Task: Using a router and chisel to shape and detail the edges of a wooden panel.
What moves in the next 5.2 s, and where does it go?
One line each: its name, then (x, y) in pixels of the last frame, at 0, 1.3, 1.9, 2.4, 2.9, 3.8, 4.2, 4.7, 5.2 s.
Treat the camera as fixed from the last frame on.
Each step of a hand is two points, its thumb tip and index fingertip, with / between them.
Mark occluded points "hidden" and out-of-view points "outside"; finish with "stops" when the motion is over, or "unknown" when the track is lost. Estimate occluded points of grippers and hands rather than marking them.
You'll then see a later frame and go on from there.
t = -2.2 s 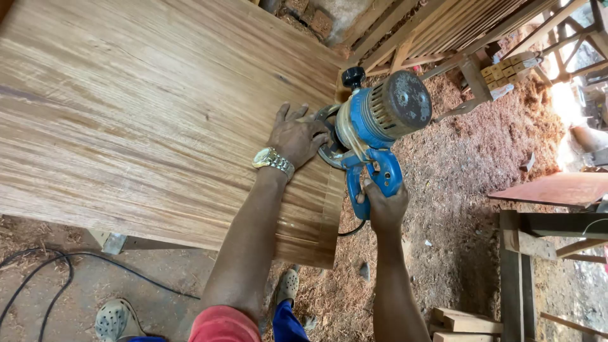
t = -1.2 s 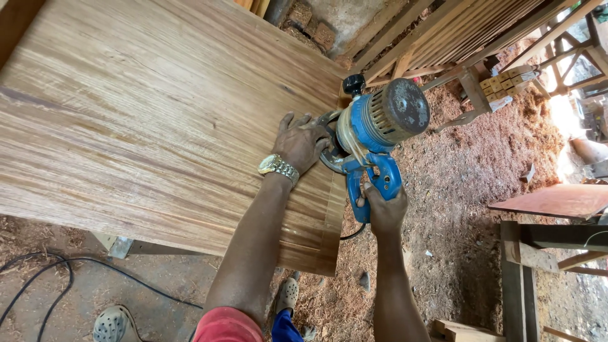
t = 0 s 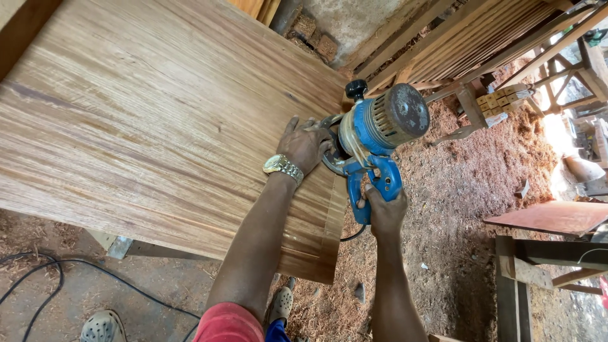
blue electric router: (371, 131) (373, 120) (371, 116) (372, 113) (373, 110) (368, 177) (370, 176) (369, 173) (366, 170)
left hand: (330, 146)/(328, 143) (331, 137)/(330, 129) (330, 133)/(330, 127) (330, 129)/(328, 121) (333, 125)/(334, 113) (328, 196)/(322, 166) (324, 187)/(326, 175) stops
right hand: (369, 185)/(375, 182) (371, 174)/(374, 171) (369, 169)/(374, 165) (369, 164)/(374, 159) (371, 162)/(375, 156) (360, 235)/(368, 227) (362, 232)/(369, 224) (361, 230)/(369, 226) (361, 226)/(369, 223)

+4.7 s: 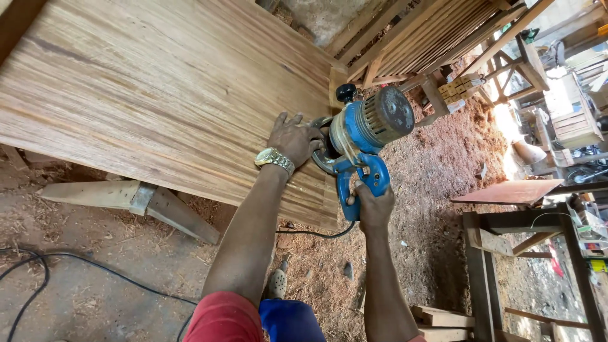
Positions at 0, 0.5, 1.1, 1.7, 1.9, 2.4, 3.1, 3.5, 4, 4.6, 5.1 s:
blue electric router: (362, 130) (359, 128) (360, 126) (362, 131) (363, 131) (360, 128) (346, 134) stops
right hand: (358, 182)/(364, 179) (357, 179)/(363, 176) (356, 179)/(362, 174) (357, 182)/(362, 179) (357, 181)/(361, 180) (355, 178)/(361, 177) (343, 181)/(362, 168) stops

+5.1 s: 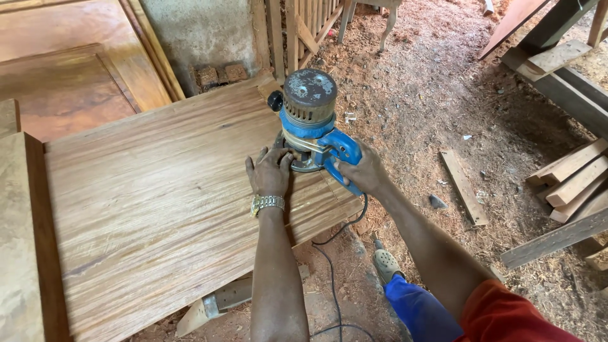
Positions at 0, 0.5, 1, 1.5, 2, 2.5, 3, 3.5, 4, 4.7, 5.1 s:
blue electric router: (309, 126) (313, 129) (311, 128) (310, 127) (313, 131) (314, 131) (313, 131) (316, 133) (319, 134) (316, 131) (315, 130)
right hand: (336, 164)/(343, 147) (338, 168)/(345, 152) (337, 164)/(344, 150) (336, 164)/(341, 150) (339, 169)/(347, 150) (340, 169)/(345, 154) (339, 168)/(346, 153) (341, 170)/(349, 155) (342, 172)/(351, 156) (340, 169)/(357, 145) (339, 167)/(346, 152)

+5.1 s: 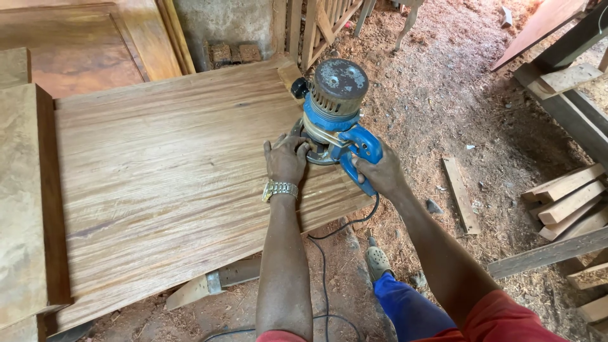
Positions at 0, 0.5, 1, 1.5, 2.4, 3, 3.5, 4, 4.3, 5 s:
blue electric router: (333, 120) (332, 119) (333, 122) (339, 128) (336, 126) (336, 125) (340, 130) (340, 129) stops
left hand: (307, 144)/(306, 142) (306, 142)/(304, 140) (308, 147)/(305, 144) (312, 151)/(311, 149) (310, 150)/(309, 147) (308, 148)/(307, 145) (319, 153)/(312, 152) (315, 153)/(311, 151) stops
right hand: (353, 159)/(362, 146) (352, 158)/(361, 141) (354, 163)/(361, 149) (358, 169)/(366, 153) (356, 164)/(363, 151) (354, 165)/(363, 148) (360, 171)/(372, 152) (359, 170)/(369, 156) stops

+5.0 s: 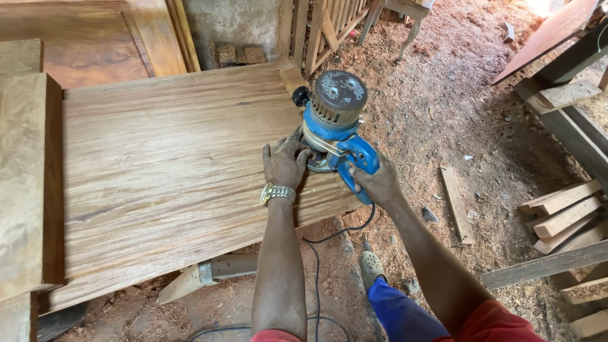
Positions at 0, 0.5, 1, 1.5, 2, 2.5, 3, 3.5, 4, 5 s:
blue electric router: (332, 129) (336, 135) (336, 135) (333, 132) (333, 131) (336, 134) (340, 138) (337, 136) (334, 133) (343, 142)
left hand: (309, 151)/(305, 150) (314, 155)/(309, 155) (313, 156)/(310, 155) (310, 154)/(307, 153) (308, 153)/(306, 151) (312, 156)/(308, 155) (315, 159)/(311, 158) (312, 158)/(308, 156) (309, 155)/(306, 154) (318, 164)/(312, 161)
right hand: (350, 167)/(358, 157) (353, 175)/(363, 159) (353, 173)/(364, 160) (351, 171)/(360, 158) (351, 169)/(360, 156) (354, 174)/(364, 158) (357, 177)/(366, 167) (355, 175)/(364, 162) (354, 173)/(363, 160) (362, 183)/(371, 168)

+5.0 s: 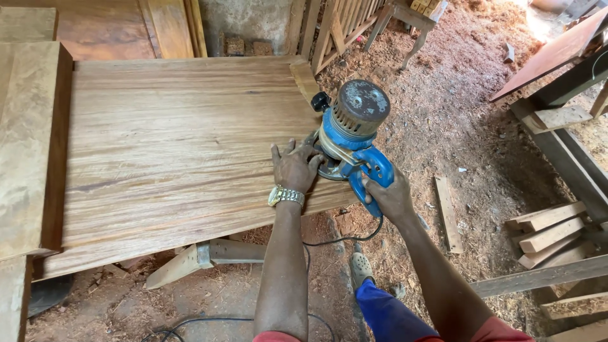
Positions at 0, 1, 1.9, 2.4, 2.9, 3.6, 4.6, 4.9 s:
blue electric router: (349, 138) (346, 132) (343, 130) (345, 129) (345, 132) (352, 132) (440, 129) (417, 140)
left hand: (322, 157)/(316, 154) (316, 154)/(313, 149) (312, 151)/(307, 146) (315, 150)/(310, 142) (323, 188)/(306, 163) (318, 158)/(304, 148) (314, 163)/(301, 155) (311, 163)/(301, 157)
right hand: (364, 179)/(374, 165) (362, 173)/(367, 166) (357, 169)/(365, 157) (357, 173)/(360, 152) (363, 182)/(362, 159) (373, 181)/(372, 155) (468, 168)/(471, 152) (440, 186)/(445, 170)

